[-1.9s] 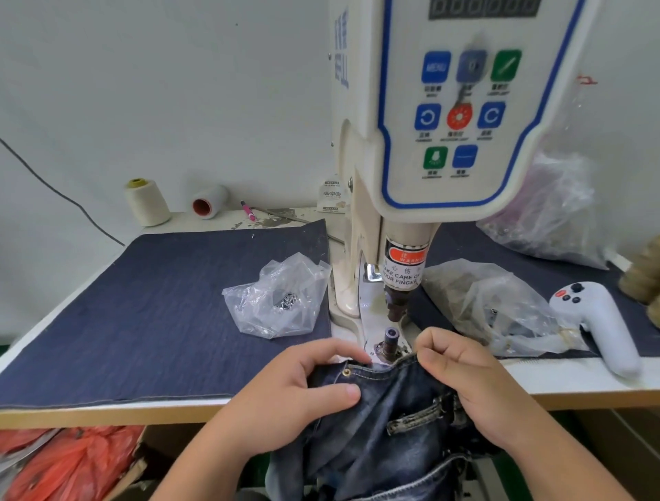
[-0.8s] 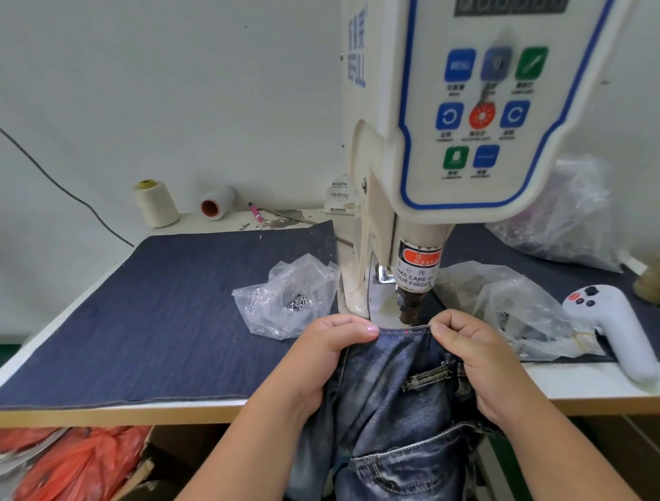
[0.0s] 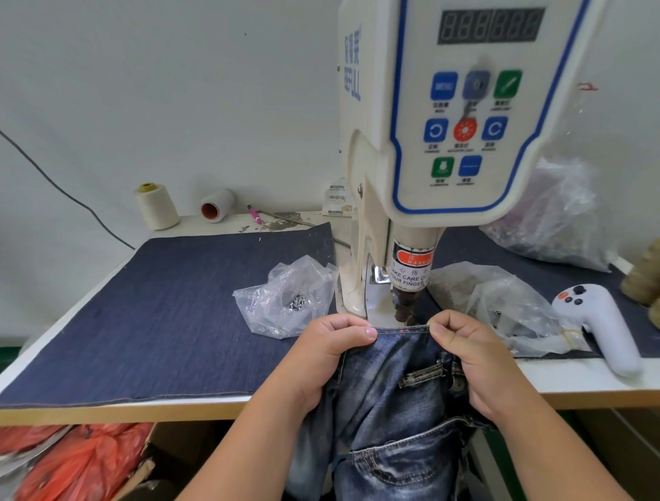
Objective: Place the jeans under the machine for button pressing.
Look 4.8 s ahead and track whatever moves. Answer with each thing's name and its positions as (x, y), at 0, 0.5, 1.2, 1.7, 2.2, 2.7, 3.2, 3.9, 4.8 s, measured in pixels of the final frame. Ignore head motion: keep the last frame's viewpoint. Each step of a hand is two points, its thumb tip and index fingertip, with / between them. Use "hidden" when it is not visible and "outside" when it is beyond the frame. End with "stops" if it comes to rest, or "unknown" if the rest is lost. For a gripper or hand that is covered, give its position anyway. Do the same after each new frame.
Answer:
blue denim jeans: (392, 415) (393, 414) (394, 431) (399, 422) stops
left hand: (383, 338)/(381, 338) (385, 339)/(385, 342) (370, 360)/(371, 358) (374, 340)/(371, 353) stops
right hand: (425, 327)/(427, 338) (427, 327)/(425, 339) (436, 349)/(427, 359) (425, 329)/(428, 350) stops

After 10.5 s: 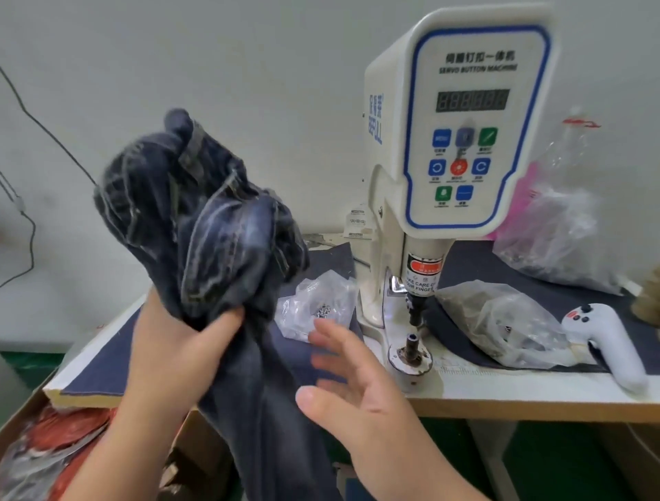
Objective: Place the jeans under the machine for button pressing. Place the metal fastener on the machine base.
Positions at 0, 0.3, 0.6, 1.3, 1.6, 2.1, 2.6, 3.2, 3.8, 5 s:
blue denim jeans: (222, 289) (221, 285) (251, 344) (245, 328) stops
left hand: (240, 304)/(219, 264) (219, 231)/(189, 212) (275, 293)/(225, 266) (315, 313)/(323, 318) (315, 303)/(322, 307) (321, 304)/(327, 305) (338, 300)/(346, 308) (404, 317)/(409, 336) (412, 323)/(420, 335) (409, 333)/(415, 324)
right hand: (299, 403)/(306, 323) (373, 418)/(368, 409) (468, 374)/(466, 365) (470, 358)/(464, 356) stops

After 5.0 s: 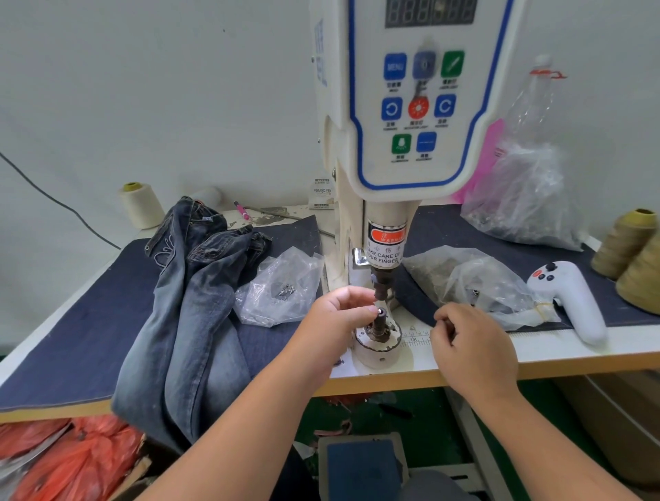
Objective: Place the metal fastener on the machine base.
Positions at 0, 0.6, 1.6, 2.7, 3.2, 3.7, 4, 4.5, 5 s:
small metal rivet cap: hidden hidden hidden hidden hidden hidden (413, 306) (379, 304) (381, 300)
left hand: (375, 308)/(381, 298) (374, 316)/(380, 300) (287, 281)/(293, 279) (270, 301)/(275, 311) stops
right hand: (441, 326)/(435, 325) (442, 326)/(436, 326) (474, 308)/(461, 303) (488, 300)/(474, 306) (486, 307)/(469, 311) (483, 283)/(478, 294) (414, 310)/(408, 317) (375, 309)/(392, 318) (386, 315)/(380, 298)

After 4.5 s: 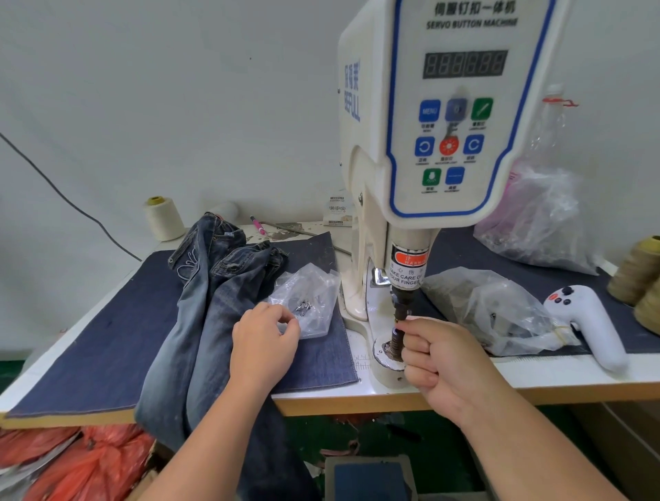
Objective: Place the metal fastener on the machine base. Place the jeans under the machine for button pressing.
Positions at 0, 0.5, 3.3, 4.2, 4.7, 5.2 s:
blue denim jeans: (209, 333) (209, 333) (420, 447) (376, 467) (431, 455) (427, 449)
left hand: (290, 319)/(296, 327) (291, 318)/(296, 327) (376, 460)/(376, 384) (356, 416)/(342, 355) (396, 475)/(371, 487) (366, 458)/(379, 459)
right hand: (394, 328)/(412, 338) (407, 334)/(399, 317) (448, 458)/(436, 388) outside/(363, 499) (514, 498)/(508, 462) (461, 448)/(445, 428)

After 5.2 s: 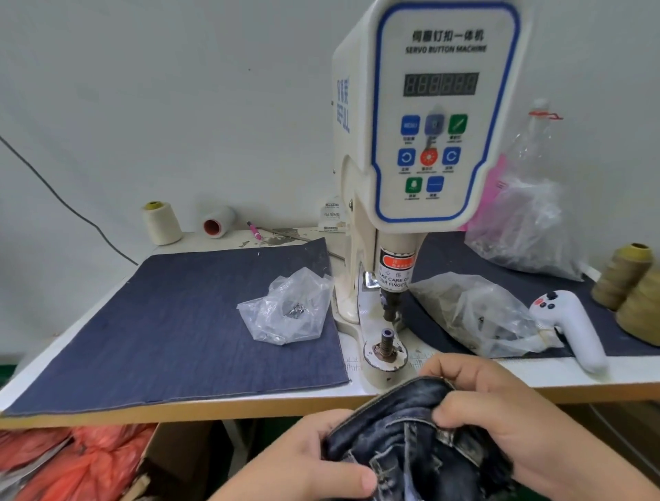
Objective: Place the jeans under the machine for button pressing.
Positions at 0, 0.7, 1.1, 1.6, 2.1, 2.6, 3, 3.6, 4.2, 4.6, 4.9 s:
blue denim jeans: (412, 446) (366, 416) (365, 402) (370, 399) (370, 398) (368, 400) (369, 405) stops
left hand: (354, 454)/(367, 456) (361, 334)/(363, 336) (362, 320)/(366, 321) (371, 316)/(369, 316) (371, 318)/(364, 315) (363, 320)/(360, 313) stops
right hand: (442, 441)/(427, 422) (393, 363)/(381, 362) (399, 348)/(381, 344) (404, 338)/(390, 335) (399, 338)/(388, 333) (402, 339)/(386, 333) (405, 334)/(396, 326) (407, 333)/(399, 323) stops

